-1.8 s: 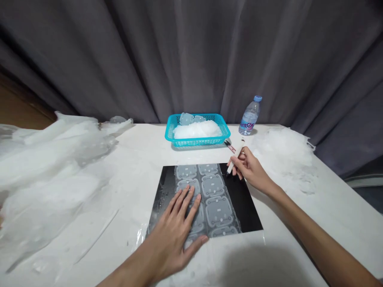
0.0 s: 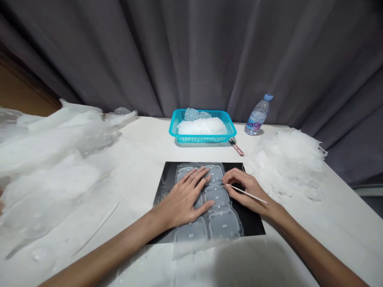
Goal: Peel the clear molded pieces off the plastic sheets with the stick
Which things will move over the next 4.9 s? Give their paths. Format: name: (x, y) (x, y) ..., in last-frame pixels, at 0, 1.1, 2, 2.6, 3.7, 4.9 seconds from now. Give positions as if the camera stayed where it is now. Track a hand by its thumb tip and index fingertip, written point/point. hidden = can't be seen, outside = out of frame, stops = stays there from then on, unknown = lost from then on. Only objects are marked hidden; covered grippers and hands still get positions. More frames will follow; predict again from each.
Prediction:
white stick: (246, 194) (237, 201) (240, 196) (242, 197) (242, 192) (242, 178)
left hand: (214, 204)/(213, 177) (217, 195)/(212, 178) (217, 195)/(213, 177) (218, 194)/(213, 175) (218, 194)/(213, 175) (218, 195)/(210, 159)
right hand: (226, 185)/(225, 187) (217, 189)/(214, 192) (220, 190)/(216, 191) (223, 191)/(221, 192) (223, 189)/(222, 190) (224, 166)/(219, 169)

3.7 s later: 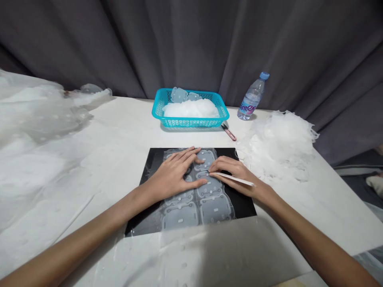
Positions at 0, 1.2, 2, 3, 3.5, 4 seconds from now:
white stick: (232, 178) (233, 164) (259, 163) (229, 174) (221, 170) (237, 169)
left hand: (208, 182)/(202, 163) (208, 182)/(198, 145) (203, 156)/(205, 160) (206, 162)/(202, 162) (213, 163)/(208, 164) (209, 158)/(207, 163)
right hand: (213, 176)/(212, 177) (214, 152)/(209, 155) (231, 149)/(221, 153) (213, 167)/(211, 167) (216, 161)/(213, 163) (216, 165)/(212, 164)

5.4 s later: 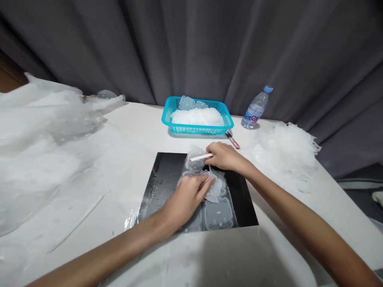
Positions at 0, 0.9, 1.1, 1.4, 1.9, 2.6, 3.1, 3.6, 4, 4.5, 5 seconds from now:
white stick: (202, 157) (214, 156) (216, 156) (217, 152) (223, 153) (226, 153) stops
pink-handled snips: (233, 140) (233, 140) (233, 140) (233, 140) (233, 140) (232, 136) (232, 139) (226, 149) (219, 163) (216, 167) (215, 166)
clear molded piece: (213, 186) (210, 177) (214, 175) (213, 179) (212, 173) (206, 167) (201, 172) (199, 173) (197, 170) (203, 172) (206, 173)
left hand: (215, 179)/(206, 195) (210, 174)/(204, 178) (210, 177)/(208, 183) (209, 178)/(205, 185) (207, 171)/(207, 173) (211, 170)/(206, 167) (211, 173)/(200, 159) (205, 163)/(203, 167) (204, 164)/(199, 166) stops
right hand: (206, 162)/(209, 162) (212, 167)/(213, 169) (213, 160)/(211, 162) (219, 152)/(215, 151) (225, 153)/(227, 154) (229, 141)/(231, 141) (239, 140)/(237, 140) (228, 154)/(220, 156) (221, 162)/(212, 171) (218, 167)/(220, 185) (218, 169)/(207, 173)

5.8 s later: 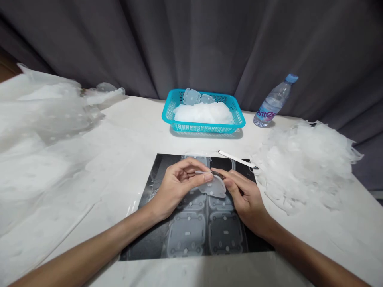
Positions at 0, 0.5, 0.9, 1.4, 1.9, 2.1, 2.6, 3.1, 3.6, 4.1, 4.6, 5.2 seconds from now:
white stick: (236, 159) (236, 159) (236, 159) (236, 159) (236, 159) (236, 159) (236, 158) (242, 149) (239, 162) (235, 165) stops
pink-handled snips: (220, 175) (220, 174) (225, 175) (248, 148) (244, 144) (243, 144) stops
left hand: (212, 177)/(207, 175) (213, 177)/(208, 175) (213, 176)/(207, 175) (215, 176)/(210, 175) (213, 175)/(207, 169) (213, 174)/(206, 168) (214, 174)/(206, 170) (216, 173)/(207, 169) (217, 176)/(208, 171) (218, 178)/(209, 173) (221, 179)/(212, 176) (213, 162)/(215, 171)
right hand: (224, 180)/(211, 171) (225, 178)/(211, 172) (228, 177)/(215, 167) (250, 153)/(240, 146) (242, 145)/(241, 142) (243, 145)/(242, 142) (238, 163)/(240, 161) (242, 154)/(247, 156) (227, 168)/(219, 164) (224, 176)/(221, 172) (224, 179)/(222, 175) (225, 175)/(225, 176)

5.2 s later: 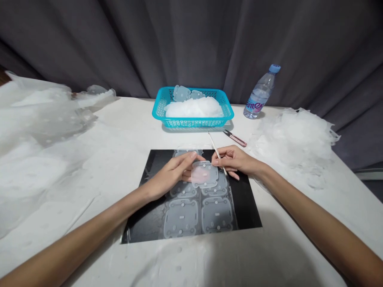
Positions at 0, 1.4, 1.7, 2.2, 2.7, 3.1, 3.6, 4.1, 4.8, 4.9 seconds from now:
white stick: (218, 154) (223, 153) (221, 151) (236, 160) (206, 181) (203, 187) (200, 191) (207, 185) stops
clear molded piece: (205, 175) (176, 165) hidden hidden hidden hidden hidden hidden hidden hidden
clear molded piece: (187, 155) (187, 155) (187, 155) (181, 163) stops
left hand: (199, 153)/(204, 162) (169, 150)/(172, 157) (161, 95)/(158, 96) (181, 184)/(185, 165) (181, 186)/(182, 165) (182, 185)/(182, 165) stops
right hand: (212, 165)/(214, 166) (216, 153)/(211, 156) (214, 157)/(210, 159) (211, 163)/(213, 166) (183, 179)/(182, 180) (182, 180)/(177, 182) (181, 181)/(174, 182) (185, 181)/(181, 182) stops

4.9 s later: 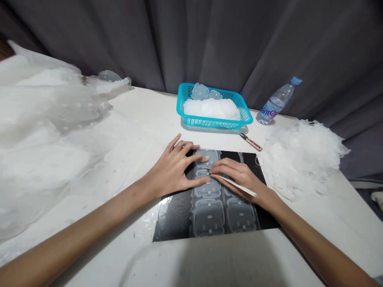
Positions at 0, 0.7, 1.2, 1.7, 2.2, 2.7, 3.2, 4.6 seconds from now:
white stick: (235, 184) (240, 181) (243, 179) (228, 181) (238, 181) (249, 171) (267, 157) (241, 176)
clear molded plastic sheet: (226, 209) (226, 209) (226, 209) (226, 209) (225, 208) (222, 199) stops
left hand: (209, 181)/(206, 159) (209, 181)/(206, 159) (209, 181)/(206, 158) (208, 177)/(199, 157) (206, 170)/(199, 176) (198, 155)/(194, 165) (205, 161)/(207, 161) (214, 168)/(214, 173)
right hand: (218, 178)/(210, 178) (220, 175)/(213, 175) (224, 175)/(218, 176) (210, 170)/(206, 163) (215, 163)/(210, 162) (219, 163)/(210, 162) (242, 142)/(230, 150) (220, 167)/(221, 170)

